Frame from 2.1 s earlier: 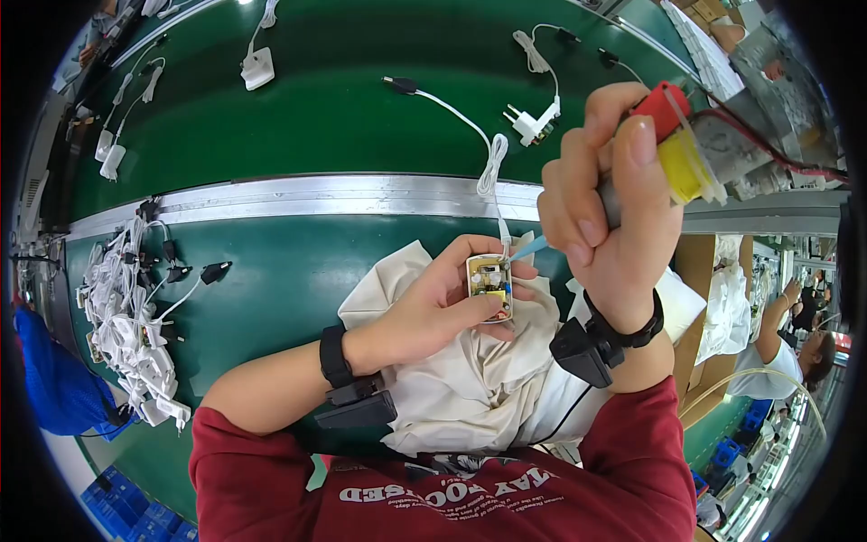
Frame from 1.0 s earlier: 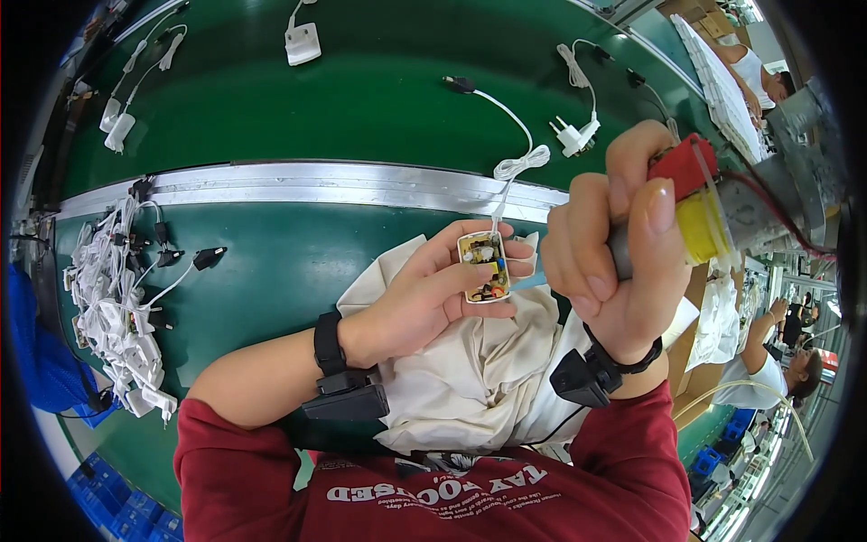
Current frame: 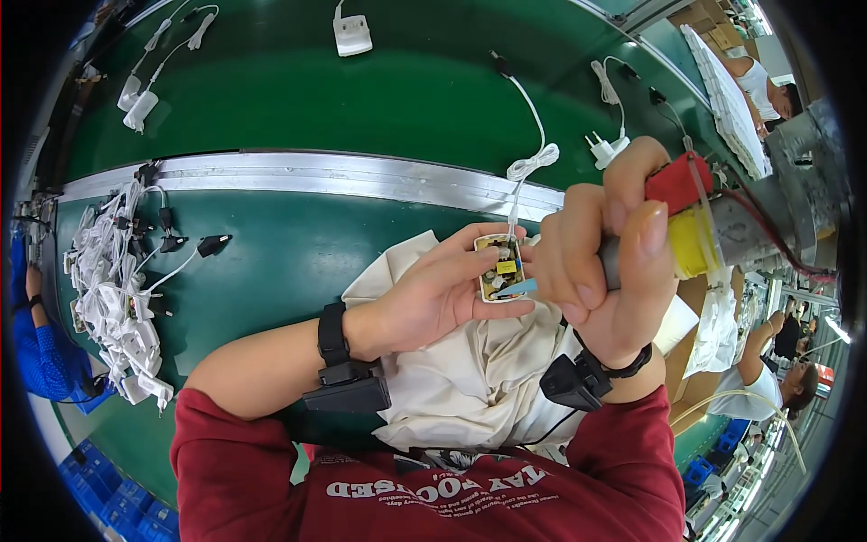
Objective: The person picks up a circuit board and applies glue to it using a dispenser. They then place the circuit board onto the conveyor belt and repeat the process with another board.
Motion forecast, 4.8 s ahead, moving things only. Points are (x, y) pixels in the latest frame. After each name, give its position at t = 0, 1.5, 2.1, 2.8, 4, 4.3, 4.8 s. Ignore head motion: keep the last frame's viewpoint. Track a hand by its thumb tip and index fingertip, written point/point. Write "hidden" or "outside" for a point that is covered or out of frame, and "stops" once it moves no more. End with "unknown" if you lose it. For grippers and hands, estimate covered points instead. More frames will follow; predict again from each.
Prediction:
glue dispenser with red switch and blue nozzle: (681, 244) (678, 226) (678, 226) (713, 208) (690, 239) (692, 228) (696, 240)
white adapter with circuit board and cable: (500, 267) (591, 138) stops
white adapter with circuit board and cable: (352, 35) (413, 28) (434, 50) (496, 298) (464, 303) (459, 302) (452, 297)
left hand: (492, 249)/(520, 231) (430, 43)/(407, 5) (445, 45)/(431, 38) (510, 286)/(526, 248) (498, 307)/(525, 256) (495, 306)/(522, 255) (488, 303)/(512, 259)
right hand: (672, 213)/(612, 203) (627, 179)/(595, 182) (632, 172)/(596, 179) (678, 146)/(632, 145) (672, 167)/(612, 181) (673, 162)/(600, 144) (684, 167)/(611, 160)

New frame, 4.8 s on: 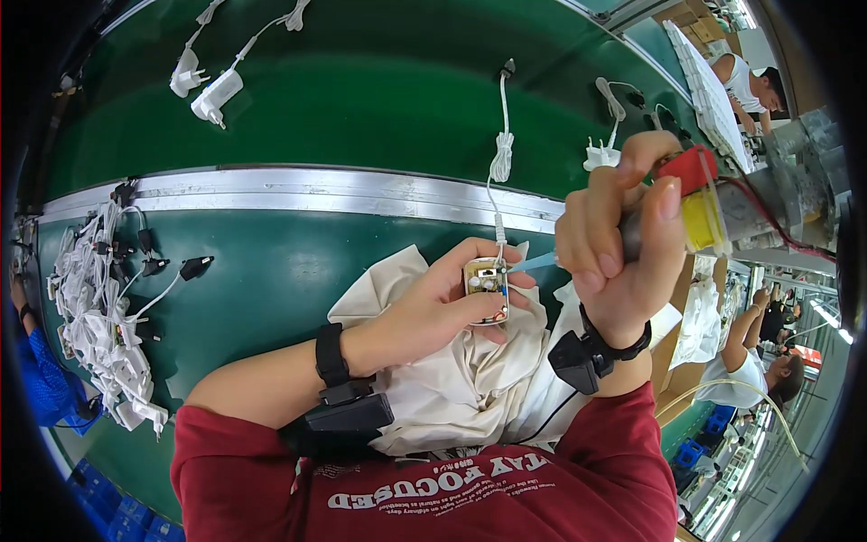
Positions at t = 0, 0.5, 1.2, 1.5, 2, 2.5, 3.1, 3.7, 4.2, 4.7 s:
glue dispenser with red switch and blue nozzle: (691, 221) (693, 240) (694, 246) (684, 245) (704, 226) (694, 234) (690, 219) (686, 207) stops
white adapter with circuit board and cable: (485, 290) (475, 269) (485, 268) (488, 270) (492, 271) (499, 123) (514, 143) stops
white adapter with circuit board and cable: (217, 96) (217, 96) (217, 96) (217, 96) (217, 96) (217, 96) (419, 175) (503, 293) stops
left hand: (502, 299)/(518, 259) (480, 264)/(500, 233) (484, 251)/(509, 231) (487, 250)/(511, 233) (491, 251)/(515, 234) (514, 148)/(504, 103) (409, 158)/(391, 138) (511, 306)/(520, 263) (512, 309)/(524, 257) (509, 307)/(520, 263)
right hand: (682, 173)/(627, 169) (691, 195)/(632, 204) (684, 209)/(623, 202) (684, 216)/(619, 209) (706, 192)/(630, 166) (690, 194)/(624, 174) unknown

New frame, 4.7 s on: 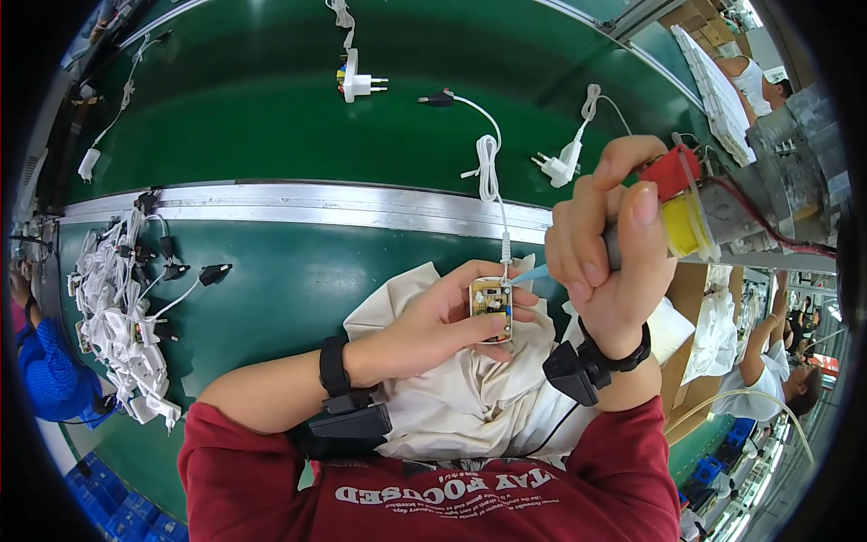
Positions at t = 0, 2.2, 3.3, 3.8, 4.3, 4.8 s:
glue dispenser with red switch and blue nozzle: (675, 226) (663, 240) (681, 220) (682, 234) (667, 267) (668, 276)
white adapter with circuit board and cable: (490, 310) (483, 313) (486, 314) (487, 310) (473, 294) (482, 296)
left hand: (504, 320)/(519, 274) (495, 316)/(510, 274) (498, 320)/(513, 279) (497, 315)/(516, 277) (473, 292)/(497, 255) (476, 290)/(504, 258)
right hand: (656, 179)/(604, 170) (628, 201)/(587, 191) (644, 174)/(612, 170) (645, 187)/(611, 188) (645, 209)/(598, 222) (644, 222)/(596, 222)

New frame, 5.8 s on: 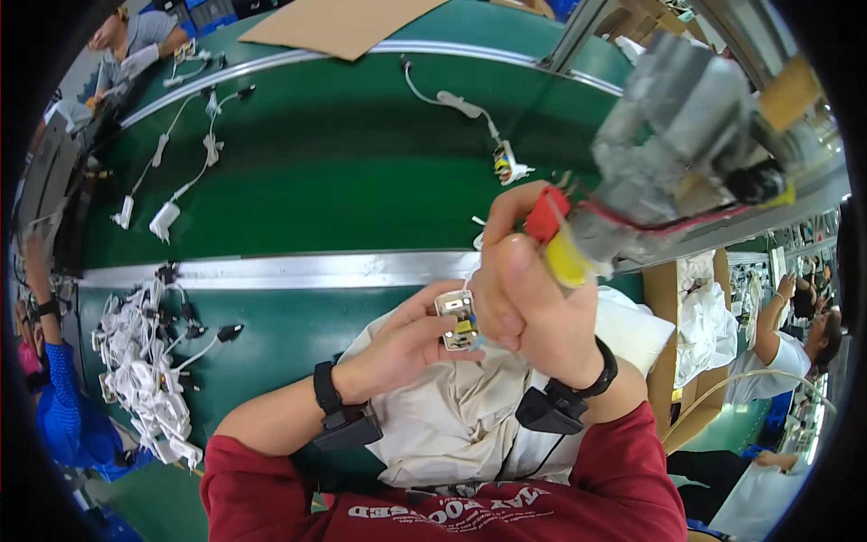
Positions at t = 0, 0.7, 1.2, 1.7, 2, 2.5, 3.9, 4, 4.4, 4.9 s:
glue dispenser with red switch and blue nozzle: (565, 257) (547, 275) (520, 268) (545, 243) (522, 228) (498, 259) (436, 330) (428, 330) (428, 303) (422, 295)
white adapter with circuit board and cable: (458, 320) (579, 256) (645, 217) (645, 217) (645, 217) hidden hidden hidden hidden hidden
white adapter with circuit board and cable: (508, 164) hidden hidden (391, 276) (425, 348) (419, 356) (385, 353) (383, 353) (399, 370) (393, 177)
left hand: (453, 313)/(476, 285) (573, 207)/(576, 179) (561, 168)/(552, 152) (393, 261)/(402, 247) (432, 357)/(442, 322) (429, 366)/(442, 324) (377, 327)/(421, 312) (374, 325)/(420, 312) (377, 328)/(415, 297) (389, 223)/(396, 176)
right hand: (508, 240)/(494, 229) (470, 266)/(454, 251) (443, 257)/(428, 243) (472, 211)/(461, 212) (456, 189)/(445, 200) (431, 222)/(433, 240) (358, 317)/(385, 300) (351, 317)/(380, 300) (339, 294)/(347, 261) (329, 285)/(329, 277)

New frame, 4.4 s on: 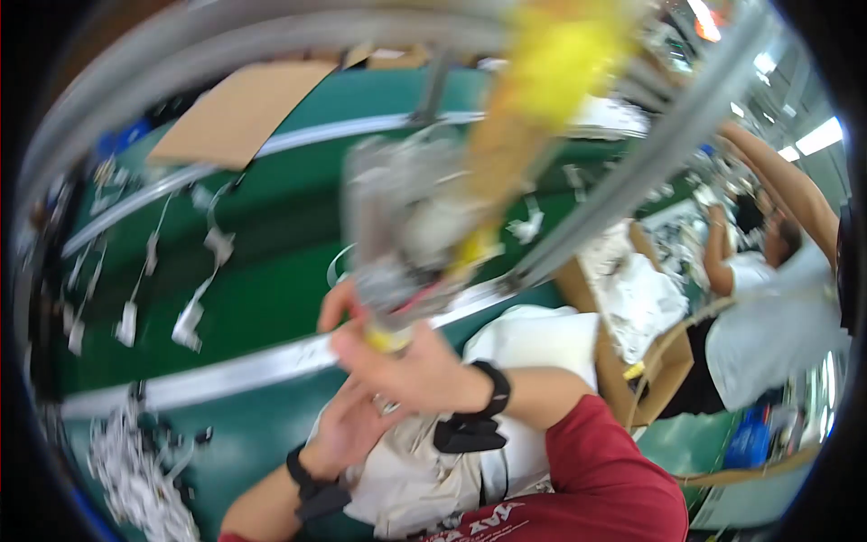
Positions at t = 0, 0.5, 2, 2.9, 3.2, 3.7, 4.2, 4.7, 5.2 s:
glue dispenser with red switch and blue nozzle: (389, 332) (384, 326) (370, 301) (364, 327) (367, 325) (371, 346) (380, 325) (364, 322) (369, 306)
white adapter with circuit board and cable: (389, 402) (339, 266) (296, 295) (296, 295) (296, 295) (296, 295) hidden hidden hidden
white adapter with circuit board and cable: (187, 325) (187, 325) (347, 424) (328, 415) (326, 413) (330, 415) (340, 413) (302, 293) (302, 295)
white adapter with circuit board and cable: (126, 322) (126, 322) (126, 322) (126, 322) (126, 322) (126, 322) (126, 322) (126, 322) (222, 336)
left hand: (362, 384)/(383, 355) (346, 304)/(340, 266) (381, 426)/(381, 394) (358, 413)/(361, 384) (354, 410)/(359, 382) (349, 413)/(366, 382) (357, 402)/(373, 379) (340, 291)/(328, 270) (235, 303)/(241, 301)
right hand: (333, 339)/(331, 322) (326, 334)/(323, 333) (320, 293)/(334, 310) (315, 325)/(337, 337) (318, 330)/(327, 329) (318, 362)/(330, 351) (330, 330)/(329, 322) (312, 322)/(309, 323) (314, 303)/(311, 313)

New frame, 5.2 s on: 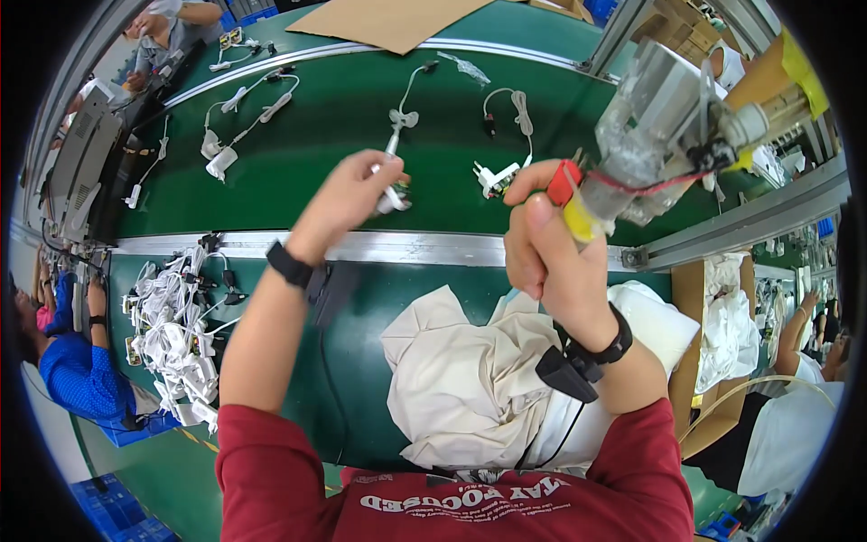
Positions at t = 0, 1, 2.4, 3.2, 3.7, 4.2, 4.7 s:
glue dispenser with red switch and blue nozzle: (583, 217) (573, 222) (550, 225) (541, 237) (575, 237) (556, 232) (563, 219)
white adapter with circuit board and cable: (389, 192) (469, 309) (444, 276) (449, 267) (469, 265) (462, 177) (462, 177)
white adapter with circuit board and cable: (221, 163) (221, 163) (221, 163) (221, 163) (221, 163) (221, 163) (368, 154)
left hand: (397, 166)/(399, 166) (496, 340)/(510, 307) (477, 308)/(494, 283) (474, 293)/(499, 279) (482, 280)/(503, 264) (440, 167)/(434, 139) (371, 165)/(367, 155)
right hand: (538, 193)/(516, 200) (541, 190)/(532, 211) (528, 221)/(516, 230) (520, 231)/(514, 235) (542, 225)/(516, 217) (520, 212)/(502, 211) (524, 195)/(508, 197)

